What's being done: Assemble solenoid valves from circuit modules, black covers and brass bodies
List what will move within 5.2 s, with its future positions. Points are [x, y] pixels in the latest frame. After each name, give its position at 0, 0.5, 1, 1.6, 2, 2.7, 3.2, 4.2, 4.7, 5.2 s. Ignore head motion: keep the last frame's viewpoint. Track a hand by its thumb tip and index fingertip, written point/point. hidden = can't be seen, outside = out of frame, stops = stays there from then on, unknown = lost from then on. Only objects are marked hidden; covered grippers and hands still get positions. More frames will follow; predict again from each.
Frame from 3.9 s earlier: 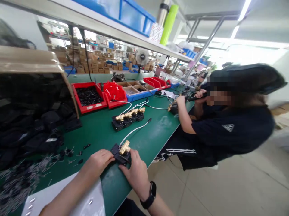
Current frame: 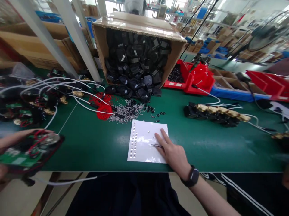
circuit module with brass body and white cable: [119, 152] [131, 147] [132, 147] [130, 145] [126, 136] [126, 133] [125, 133] [123, 131] [127, 131] [127, 131]
black plastic cover: hidden hidden hidden hidden hidden hidden hidden hidden [163, 141] [162, 135]
black tweezers: [157, 145] [161, 136] [157, 135] [157, 135] [153, 133] [148, 132] [147, 132] [145, 88] [175, 132] [168, 136]
right hand: [157, 146]/[156, 135] [167, 128]/[152, 136] [147, 131]/[146, 133] [146, 131]/[148, 133] [151, 132]/[151, 134] [140, 130]/[142, 132] [138, 129]/[140, 131] [141, 92]/[147, 94] [169, 131]/[172, 139] [167, 146]/[161, 128]

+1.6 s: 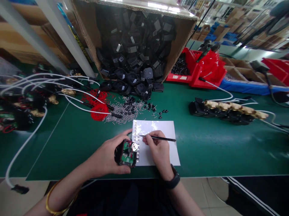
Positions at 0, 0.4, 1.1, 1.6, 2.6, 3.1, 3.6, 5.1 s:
circuit module with brass body and white cable: [127, 153] [123, 141] [123, 138] [122, 139] [119, 136] [124, 136] [124, 135] [131, 142]
black plastic cover: hidden hidden hidden hidden hidden [166, 145] [165, 137] [137, 140]
black tweezers: [159, 138] [154, 140] [148, 139] [147, 139] [145, 83] [180, 135] [171, 139] [150, 139]
left hand: [131, 169]/[133, 141] [128, 151]/[117, 131] [128, 148]/[114, 126] [127, 148]/[115, 126] [123, 143]/[118, 134] [129, 143]/[118, 126] [130, 146]/[117, 127] [135, 157]/[128, 126]
right hand: [147, 134]/[148, 136] [152, 139]/[152, 140] [139, 137]/[141, 138] [136, 136]/[139, 137] [139, 89]/[147, 91] [173, 135]/[176, 143] [171, 149]/[164, 130] [136, 147]/[137, 135]

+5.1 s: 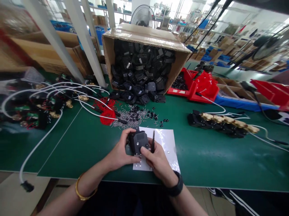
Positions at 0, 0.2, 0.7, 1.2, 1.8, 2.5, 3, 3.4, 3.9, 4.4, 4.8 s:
circuit module with brass body and white cable: [137, 143] [137, 143] [138, 143] [138, 142] [137, 140] [149, 144] stops
black plastic cover: [141, 143] [139, 143] [138, 143] [139, 142] [138, 140] [147, 149] [150, 148] stops
black tweezers: [153, 142] [152, 142] [148, 145] [149, 146] [150, 142] [155, 163] [147, 123] [162, 128] [163, 137] [156, 121] [152, 122]
left hand: [140, 156]/[134, 130] [135, 134]/[138, 130] [133, 133]/[138, 132] [134, 131]/[137, 132] [133, 137]/[134, 129] [101, 115]/[68, 108] [123, 129]/[125, 129] [125, 127]/[126, 129] [137, 136]/[135, 134] [140, 130]/[137, 135] [141, 135]/[140, 135]
right hand: [141, 147]/[141, 139] [137, 149]/[140, 138] [135, 150]/[138, 140] [135, 148]/[138, 141] [139, 146]/[139, 141] [164, 157]/[152, 150] [147, 125]/[147, 126] [158, 132]/[155, 133] [160, 138]/[155, 138] [158, 125]/[157, 124] [159, 122]/[156, 123]

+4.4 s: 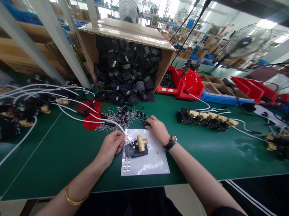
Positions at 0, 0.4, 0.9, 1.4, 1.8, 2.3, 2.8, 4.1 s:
black tweezers: [145, 122] [142, 123] [144, 120] [147, 119] [153, 121] [156, 152] [151, 154] [154, 155]
left hand: [127, 134]/[124, 139] [128, 139]/[128, 138] [129, 142]/[130, 143] [129, 141]/[130, 143] [128, 142]/[132, 143] [110, 129]/[109, 131] [114, 157]/[115, 157] [128, 162]/[130, 162]
right hand: [148, 126]/[147, 124] [148, 123]/[146, 124] [151, 123]/[147, 123] [149, 124]/[150, 125] [151, 124]/[150, 124] [151, 151]/[151, 151] [149, 152]/[145, 153] [150, 153]/[147, 154]

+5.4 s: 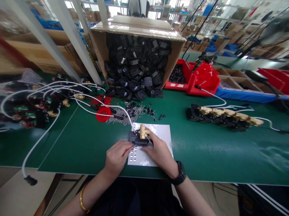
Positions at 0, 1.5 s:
circuit module with brass body and white cable: [140, 137] [171, 124]
black plastic cover: [139, 142] [168, 128]
left hand: [132, 146]/[134, 147] [200, 82]/[187, 70]
right hand: [145, 149]/[146, 128] [162, 134]/[170, 122]

